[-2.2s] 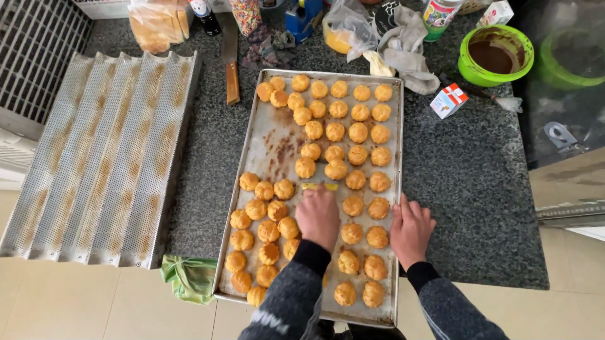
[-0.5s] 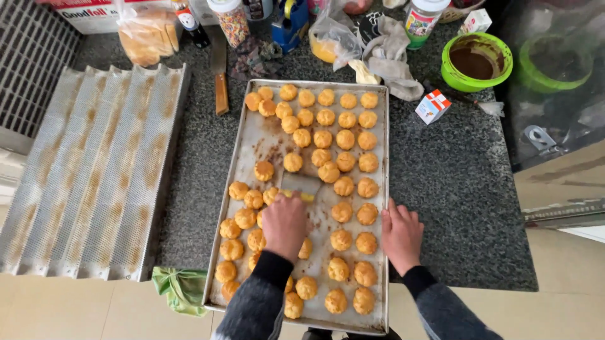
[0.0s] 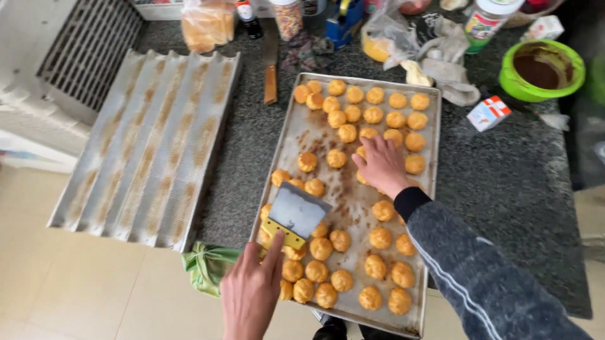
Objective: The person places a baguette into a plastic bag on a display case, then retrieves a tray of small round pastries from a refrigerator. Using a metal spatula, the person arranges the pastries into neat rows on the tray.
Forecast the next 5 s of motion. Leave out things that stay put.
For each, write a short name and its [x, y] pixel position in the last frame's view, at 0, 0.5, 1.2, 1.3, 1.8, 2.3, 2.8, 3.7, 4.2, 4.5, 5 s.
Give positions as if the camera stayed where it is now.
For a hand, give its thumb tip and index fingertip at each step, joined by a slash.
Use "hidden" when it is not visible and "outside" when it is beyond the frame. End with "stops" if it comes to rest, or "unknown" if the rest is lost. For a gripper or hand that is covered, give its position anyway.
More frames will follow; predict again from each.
metal scraper with yellow handle: [293, 219] [272, 259] [321, 268] [339, 268] [349, 221] [351, 206] [352, 170] [354, 156] [357, 145] [358, 142] [360, 136]
round golden pastry: [364, 176] [339, 223] hidden hidden hidden hidden hidden hidden hidden hidden hidden
round golden pastry: [363, 153] [330, 180] stops
round golden pastry: [347, 133] [347, 133] [347, 133] [347, 133] [347, 133] [347, 133] [347, 133] [347, 133] [331, 125] stops
round golden pastry: [368, 138] [368, 138] [368, 138] [368, 138] [368, 138] [368, 138] [368, 138] [368, 138] [368, 127] [368, 127] [366, 121]
left hand: [281, 254]/[280, 233] [246, 294]/[252, 278] [276, 290]/[301, 280] [288, 284]/[318, 277] [329, 254]/[332, 233] [348, 240]/[339, 220] [351, 195]/[346, 181] [354, 172]/[357, 176] [353, 160]/[358, 167] [360, 155]/[357, 162] [357, 153]/[362, 159]
right hand: [355, 155]/[363, 139] [320, 175]/[323, 167] [358, 247]/[363, 259] [383, 257]/[384, 266] [549, 245]/[542, 277] [547, 201]/[566, 214] [451, 200]/[458, 182] [424, 210]/[430, 198] [426, 211]/[433, 194] stops

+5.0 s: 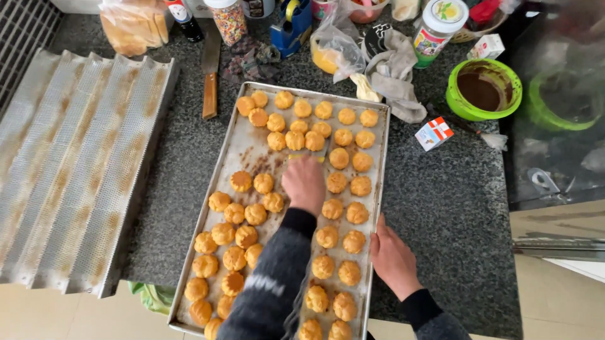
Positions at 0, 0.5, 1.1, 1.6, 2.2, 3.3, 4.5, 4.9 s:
metal scraper with yellow handle: [308, 156] [308, 152] [305, 135] [294, 153] [337, 307] outside outside outside
round golden pastry: [276, 141] [276, 141] [277, 145] [247, 146] [233, 166] stops
round golden pastry: [314, 141] [314, 137] [320, 127] [311, 137] stops
left hand: [306, 175]/[311, 181] [306, 158]/[309, 173] [306, 146]/[306, 146] [283, 166]/[278, 185] [278, 315]/[318, 310] outside outside outside
right hand: [373, 236]/[382, 216] [372, 237]/[382, 218] [372, 237]/[382, 219] [374, 239]/[383, 219] [388, 257]/[370, 257] outside outside/[413, 319] outside/[358, 338]

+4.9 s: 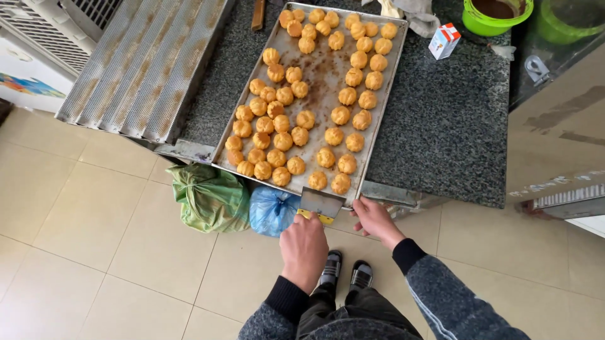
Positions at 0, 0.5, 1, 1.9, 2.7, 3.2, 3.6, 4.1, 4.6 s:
metal scraper with yellow handle: [319, 208] [323, 193] [328, 187] [323, 191] [259, 180] [306, 153] [335, 161] [338, 156] [340, 149]
round golden pastry: [318, 180] [316, 171] [314, 168] [312, 165] hidden hidden hidden hidden hidden
round golden pastry: [340, 183] [335, 178] [334, 172] [326, 183] stops
round golden pastry: [325, 158] [325, 158] [324, 156] [324, 154] [307, 175] hidden hidden hidden hidden
round golden pastry: [347, 163] [347, 163] [347, 162] [346, 160] [340, 185] [344, 189] stops
left hand: [313, 230]/[312, 220] [318, 206]/[318, 203] [324, 197]/[322, 196] [313, 199]/[316, 212] [253, 206]/[247, 189] [294, 180]/[300, 165] [333, 178]/[331, 179] [338, 178]/[337, 175] [339, 164]/[338, 158]
right hand: [353, 202]/[356, 198] [352, 203]/[350, 211] [352, 205]/[353, 217] [362, 176]/[362, 186] [319, 148]/[324, 147] [361, 158]/[365, 149] [364, 169]/[372, 155] stops

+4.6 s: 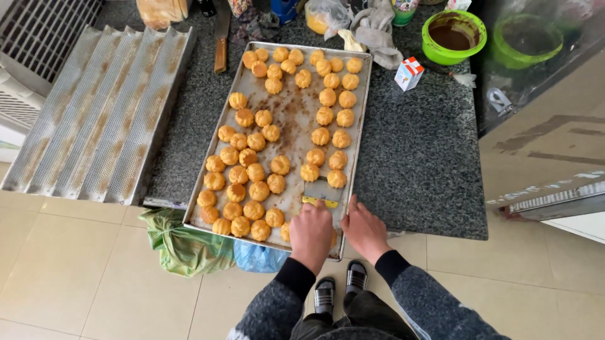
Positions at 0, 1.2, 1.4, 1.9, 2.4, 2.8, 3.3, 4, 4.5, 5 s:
metal scraper with yellow handle: [321, 195] [292, 194] [278, 203] [250, 189] [308, 161] [322, 165] [330, 158] [331, 154] [335, 142] [334, 135]
round golden pastry: [310, 172] [313, 150] [313, 150] [309, 184] hidden hidden hidden hidden hidden hidden
round golden pastry: [337, 178] [330, 154] [326, 155] [305, 158] hidden hidden hidden hidden hidden hidden
round golden pastry: [316, 157] [316, 157] [316, 157] [316, 157] [316, 157] [316, 157] [316, 157] [322, 142] [322, 134] [305, 129]
round golden pastry: [337, 161] [337, 161] [337, 161] [337, 161] [337, 161] [337, 161] [337, 161] [343, 139] [342, 134] [334, 125]
round golden pastry: [320, 136] [320, 136] [320, 136] [320, 136] [320, 136] [320, 136] [320, 136] [320, 136] [320, 136] [326, 117]
round golden pastry: [341, 140] [341, 140] [341, 140] [341, 140] [341, 140] [341, 140] [341, 140] [341, 140] [341, 140] [347, 121]
left hand: [321, 213]/[320, 205] [281, 220]/[283, 205] [275, 234]/[268, 217] [249, 225]/[242, 206] [299, 184]/[299, 174] [315, 182]/[313, 176] [324, 178]/[326, 169] [326, 172]/[327, 164] [333, 156]/[332, 150] [331, 148]/[331, 146]
right hand: [346, 216]/[354, 197] [331, 164]/[335, 144] [317, 163]/[321, 147] [303, 160]/[309, 150] [370, 164]/[379, 169] [355, 176]/[364, 158] stops

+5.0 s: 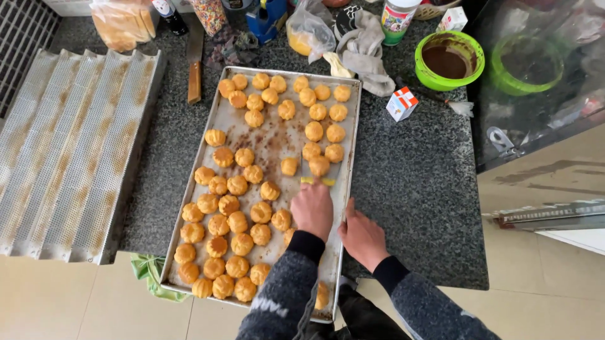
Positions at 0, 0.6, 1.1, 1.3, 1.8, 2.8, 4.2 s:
metal scraper with yellow handle: [319, 179] [306, 194] [260, 232] [254, 215] [320, 168] [322, 143] [317, 143]
round golden pastry: [288, 166] [275, 171] stops
round golden pastry: [319, 166] [312, 173] [301, 184] [287, 202] hidden hidden hidden
round golden pastry: [311, 151] [306, 155] [298, 165] [291, 183] hidden hidden hidden
round golden pastry: [334, 153] [331, 156] [316, 184] [310, 195] hidden hidden hidden
round golden pastry: [314, 131] [314, 131] [314, 131] [314, 131] [314, 131] [311, 125] [294, 122]
round golden pastry: [336, 133] [336, 133] [336, 133] [336, 133] [336, 133] [334, 126] [323, 126]
left hand: [316, 194]/[316, 190] [296, 217]/[299, 208] [256, 267]/[249, 246] [251, 251]/[243, 232] [312, 192]/[313, 182] [320, 156]/[321, 156] [312, 154]/[317, 162]
right hand: [344, 225]/[352, 202] [346, 205]/[350, 194] [299, 166]/[305, 155] [320, 170]/[321, 160] [347, 191]/[356, 171] stops

